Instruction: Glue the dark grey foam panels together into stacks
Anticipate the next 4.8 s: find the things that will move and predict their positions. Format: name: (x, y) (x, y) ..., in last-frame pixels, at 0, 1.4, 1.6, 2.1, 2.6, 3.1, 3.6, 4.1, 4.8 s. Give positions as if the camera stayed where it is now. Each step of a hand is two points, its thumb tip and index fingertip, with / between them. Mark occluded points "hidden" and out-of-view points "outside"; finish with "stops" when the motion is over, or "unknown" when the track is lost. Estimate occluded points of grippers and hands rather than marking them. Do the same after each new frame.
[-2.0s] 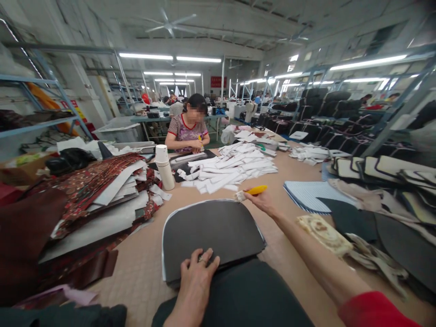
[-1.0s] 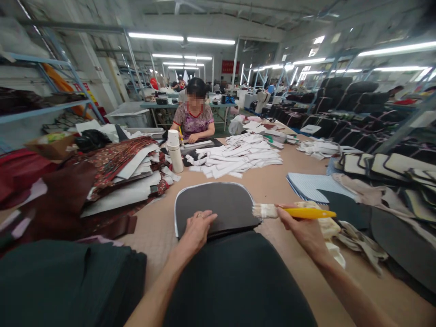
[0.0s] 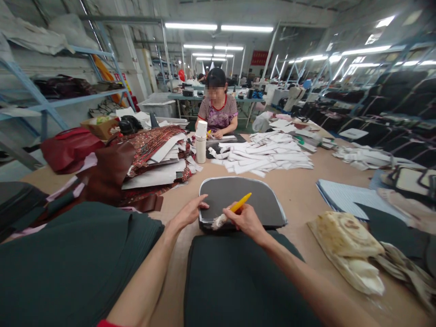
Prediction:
yellow-handled glue brush: (232, 210) (310, 183) (309, 185) outside outside outside outside (360, 324) (362, 325)
dark grey foam panel: (241, 201) (246, 186) (251, 188) (321, 156) (288, 258) (269, 296) (264, 301) (260, 303) (262, 306)
left hand: (199, 210)/(209, 197) (237, 195)/(242, 195) (239, 192)/(243, 194) (206, 250)/(161, 210) outside/(181, 259) outside/(170, 289) outside/(172, 296) outside/(174, 295) outside/(190, 300)
right hand: (223, 209)/(227, 216) (290, 193)/(295, 175) (291, 189)/(291, 177) (435, 238)/outside outside/(379, 278) outside/(354, 289) outside/(337, 288) outside/(330, 285) outside/(333, 289)

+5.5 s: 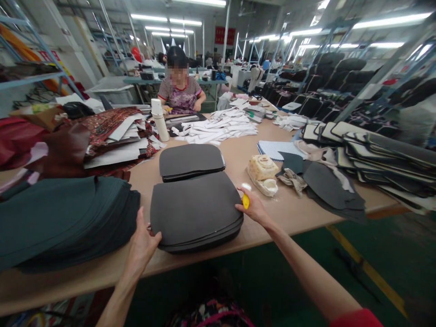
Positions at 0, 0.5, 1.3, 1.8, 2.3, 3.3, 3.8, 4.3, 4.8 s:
yellow-handled glue brush: (246, 197) (244, 200) (237, 205) (237, 204) (237, 204) (237, 204) (236, 208) (239, 200) (239, 201)
dark grey foam panel: (196, 207) (198, 206) (203, 208) (204, 208) (203, 208) (198, 213) (189, 218) stops
left hand: (162, 229)/(142, 208) (162, 231)/(142, 208) (159, 237)/(141, 214) (157, 239)/(138, 217) (157, 240)/(138, 214) (203, 217)/(203, 202) (200, 207)/(203, 201) (216, 178)/(218, 178) (218, 175)/(218, 179)
right hand: (238, 205)/(237, 188) (237, 206)/(236, 190) (227, 212)/(229, 204) (227, 214)/(230, 204) (228, 214)/(230, 204) (229, 210)/(228, 203) (229, 213)/(225, 204) (232, 206)/(229, 199) (234, 205)/(230, 201)

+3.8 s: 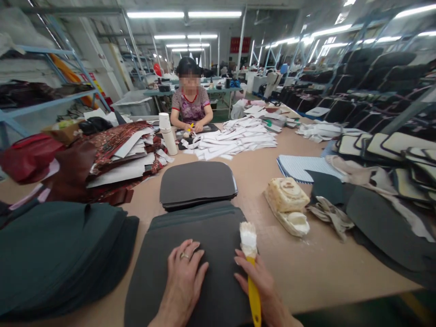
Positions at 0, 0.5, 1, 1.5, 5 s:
yellow-handled glue brush: (251, 267) (255, 255) (256, 254) (259, 249) hidden
left hand: (202, 260)/(205, 249) (225, 213)/(228, 212) (228, 208)/(228, 214) (228, 209)/(228, 213) (144, 245)/(155, 231)
right hand: (241, 272)/(235, 259) (246, 264)/(241, 253) (248, 261)/(242, 253) (250, 254)/(245, 251) unknown

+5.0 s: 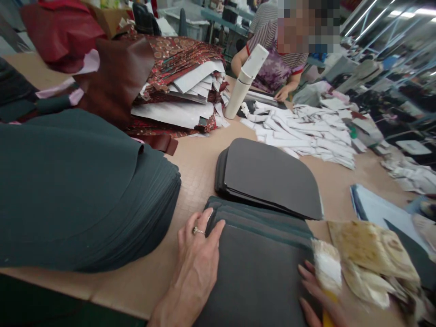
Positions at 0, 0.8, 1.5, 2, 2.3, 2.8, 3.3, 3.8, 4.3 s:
yellow-handled glue brush: hidden (319, 287) (317, 277) (318, 278) (319, 278) (320, 278) (382, 305) (327, 284) (331, 271)
left hand: (208, 236)/(223, 222) (260, 268)/(261, 241) (288, 292)/(283, 254) (233, 252)/(232, 223) (234, 249)/(239, 220) (263, 263)/(268, 235) (281, 274)/(287, 245) (252, 260)/(251, 231) (276, 296)/(274, 262)

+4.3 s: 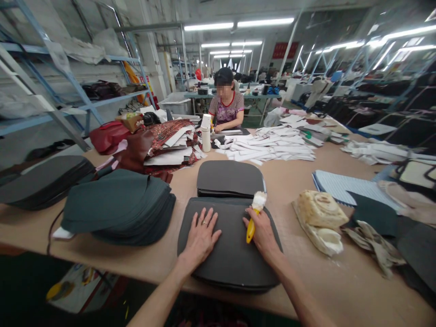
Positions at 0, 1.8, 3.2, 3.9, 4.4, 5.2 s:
yellow-handled glue brush: (254, 216) (198, 216) (259, 207) (280, 214) (280, 226) (227, 164)
dark green fabric panel: (111, 198) (99, 210) (219, 231) (235, 234) (230, 239) (238, 220)
left hand: (220, 232)/(219, 216) (121, 207)/(125, 207) (165, 227)/(167, 216) (179, 227)/(175, 214) (180, 231)/(178, 217) (225, 197)/(224, 186)
right hand: (245, 220)/(244, 213) (188, 212)/(192, 207) (247, 211)/(249, 196) (265, 220)/(267, 204) (268, 228)/(270, 216) (218, 163)/(220, 166)

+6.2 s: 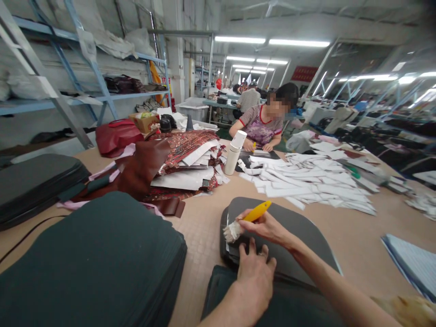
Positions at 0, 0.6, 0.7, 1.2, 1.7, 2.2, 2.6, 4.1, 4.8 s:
yellow-handled glue brush: (247, 220) (264, 182) (257, 182) (288, 190) (337, 208) (352, 217) (350, 228) (266, 247) outside
left hand: (272, 279)/(276, 263) (273, 279)/(277, 259) (274, 278)/(277, 259) (272, 274)/(278, 258) (263, 275)/(274, 256) (259, 270)/(274, 254) (255, 259)/(274, 255) (241, 229)/(244, 214) (261, 246)/(266, 226)
right hand: (241, 219)/(239, 218) (255, 182)/(253, 181) (252, 184)/(249, 183) (282, 191)/(278, 191) (330, 208)/(325, 210) (340, 212)/(334, 214) (343, 224)/(335, 224) (259, 245)/(258, 251) (428, 311)/outside

